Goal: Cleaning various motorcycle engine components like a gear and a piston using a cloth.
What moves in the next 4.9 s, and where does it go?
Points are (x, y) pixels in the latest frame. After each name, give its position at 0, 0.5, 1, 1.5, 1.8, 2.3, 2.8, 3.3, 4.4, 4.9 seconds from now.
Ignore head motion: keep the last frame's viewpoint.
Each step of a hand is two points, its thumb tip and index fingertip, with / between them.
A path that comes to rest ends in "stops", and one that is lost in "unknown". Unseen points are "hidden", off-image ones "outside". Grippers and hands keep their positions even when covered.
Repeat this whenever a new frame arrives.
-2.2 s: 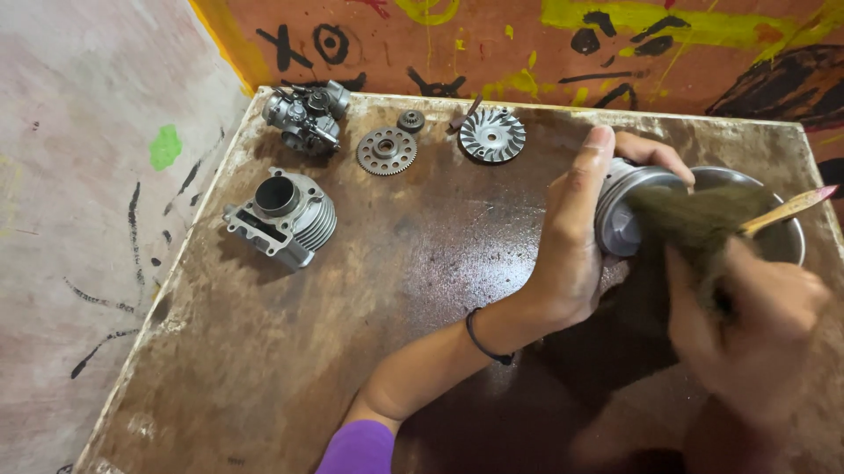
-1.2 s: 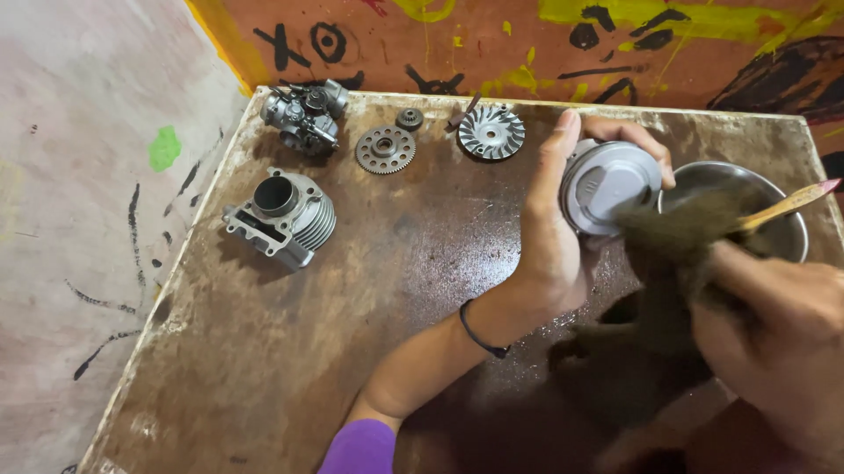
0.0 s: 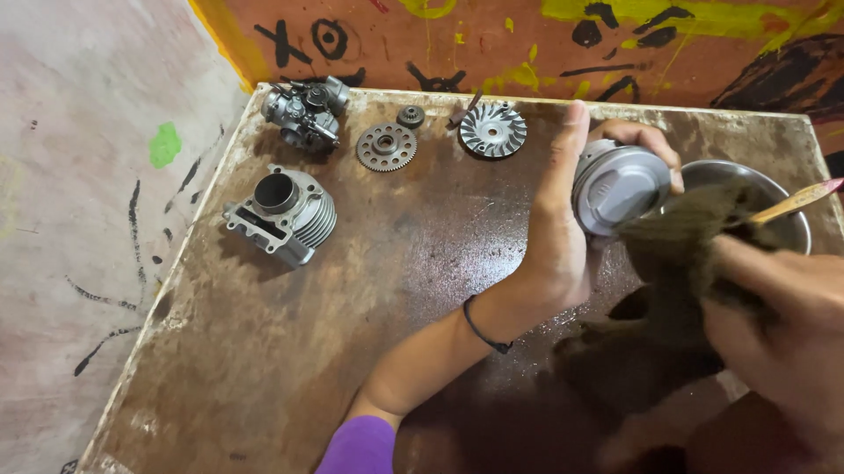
silver metal piston: (620, 188) (609, 187) (590, 164) (580, 177) (611, 169) (617, 184) (576, 182) (619, 211) (622, 208) (629, 204)
dark olive knitted cloth: (673, 270) (638, 264) (660, 252) (651, 261) (669, 240) (676, 237) (632, 265) (669, 257) (667, 258) (645, 276)
left hand: (565, 127)/(640, 184) (537, 124)/(634, 188) (543, 119)/(618, 148) (532, 135)/(608, 145) (556, 147)/(641, 157) (575, 137)/(651, 151) (520, 126)/(590, 164) (608, 134)/(655, 190) (596, 137)/(648, 188) (607, 144)/(651, 201)
right hand: (692, 285)/(674, 245) (663, 301)/(659, 263) (677, 280)/(682, 257) (650, 276)/(649, 239) (623, 249)/(658, 202) (640, 251)/(667, 238) (657, 307)/(658, 271) (689, 270)/(689, 250) (671, 285)/(671, 262) (683, 311)/(670, 272)

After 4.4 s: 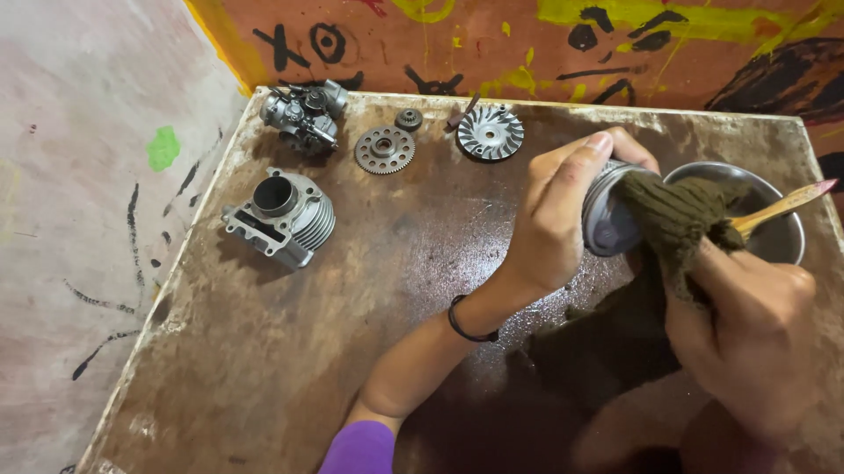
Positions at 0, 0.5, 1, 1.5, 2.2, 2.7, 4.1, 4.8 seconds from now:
silver metal piston: (613, 208) (620, 204) (620, 210) (626, 206) (627, 214) (625, 215) (610, 226) (617, 230)
dark olive knitted cloth: (659, 257) (639, 274) (639, 269) (648, 258) (659, 239) (644, 270) (640, 270) (646, 278)
left hand: (587, 137)/(639, 188) (598, 144)/(642, 200) (598, 146)/(646, 204) (596, 130)/(653, 203) (610, 141)/(657, 205) (606, 148)/(655, 210) (591, 168)/(643, 211) (593, 172)/(647, 214)
right hand: (664, 283)/(663, 260) (677, 309)/(663, 270) (646, 272)/(641, 233) (645, 268)/(648, 229) (648, 269)/(657, 223) (657, 266)/(663, 240) (659, 255)/(670, 247) (661, 252)/(685, 230)

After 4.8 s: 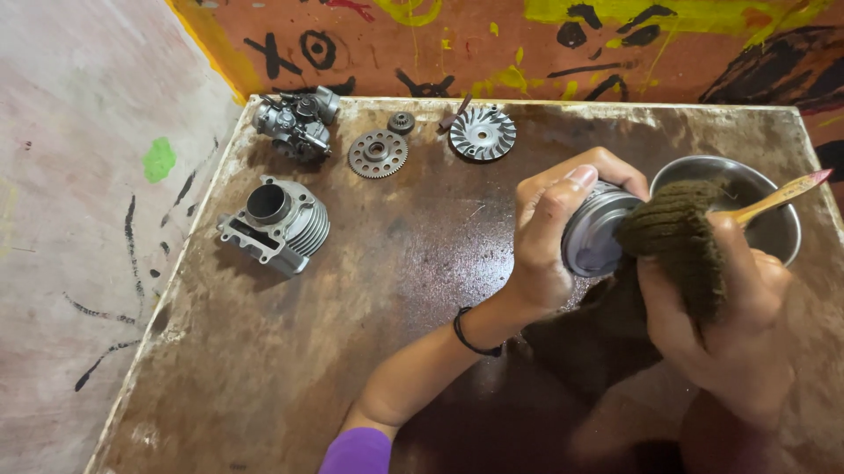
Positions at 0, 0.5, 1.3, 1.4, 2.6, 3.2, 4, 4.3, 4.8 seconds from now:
silver metal piston: (601, 229) (598, 227) (593, 222) (595, 221) (571, 206) (569, 206) (562, 203) (566, 206) (567, 210)
left hand: (575, 172)/(631, 212) (574, 170)/(631, 210) (564, 165)/(623, 209) (562, 162)/(623, 208) (520, 150)/(589, 181) (520, 157)/(583, 180) (509, 152)/(581, 173) (511, 156)/(582, 177) (515, 162)/(583, 182)
right hand: (647, 250)/(669, 228) (648, 246)/(669, 221) (638, 258)/(646, 239) (636, 259)/(642, 242) (647, 277)/(650, 260) (649, 258)/(661, 230) (652, 264)/(662, 230) (652, 274)/(654, 233) (652, 283)/(657, 243)

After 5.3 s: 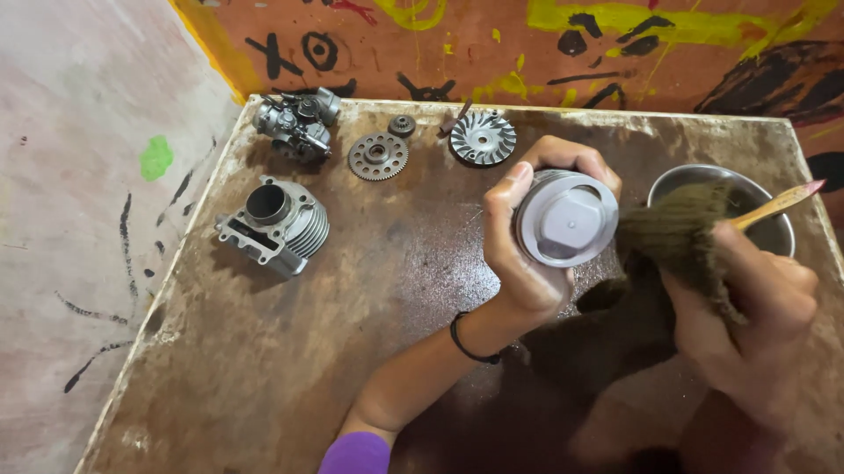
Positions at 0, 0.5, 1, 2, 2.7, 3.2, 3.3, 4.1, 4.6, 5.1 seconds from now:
silver metal piston: (567, 217) (555, 198) (571, 199) (591, 209) (592, 201) (587, 198) (600, 203) (596, 206) stops
dark olive knitted cloth: (646, 270) (602, 277) (608, 271) (635, 277) (610, 274) (611, 278) (616, 278) (611, 277) (614, 280) (604, 278)
left hand: (511, 166)/(581, 193) (502, 148)/(572, 170) (529, 148)/(593, 178) (549, 146)/(610, 186) (558, 150)/(612, 192) (553, 147)/(608, 187) (561, 149)/(614, 194) stops
right hand: (659, 268)/(668, 232) (625, 275)/(642, 294) (632, 278)/(635, 267) (674, 255)/(673, 257) (650, 270)/(635, 251) (645, 282)/(640, 273) (643, 276)/(635, 264) (641, 271)/(648, 280) (641, 275)/(658, 287) (634, 269)/(646, 280)

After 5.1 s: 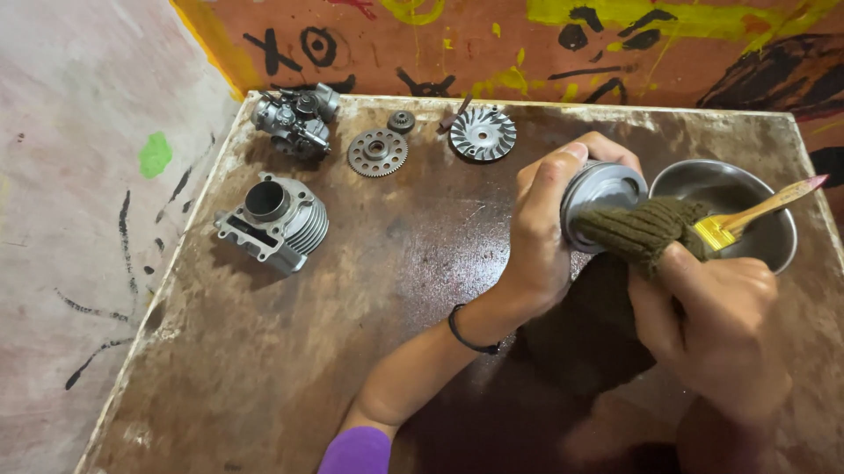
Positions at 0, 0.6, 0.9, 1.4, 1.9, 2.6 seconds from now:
silver metal piston: (603, 203) (567, 202) (573, 204) (558, 209) (574, 210) (598, 233)
dark olive knitted cloth: (613, 274) (591, 290) (604, 287) (584, 298) (639, 267) (641, 278)
left hand: (568, 146)/(626, 192) (508, 170)/(574, 166) (509, 173)/(582, 168) (493, 183)/(562, 168) (513, 173)/(589, 175) (555, 195)/(616, 190)
right hand: (644, 266)/(656, 277) (610, 290)/(614, 262) (632, 280)/(636, 248) (615, 292)/(606, 253) (666, 250)/(669, 236) (683, 250)/(676, 216)

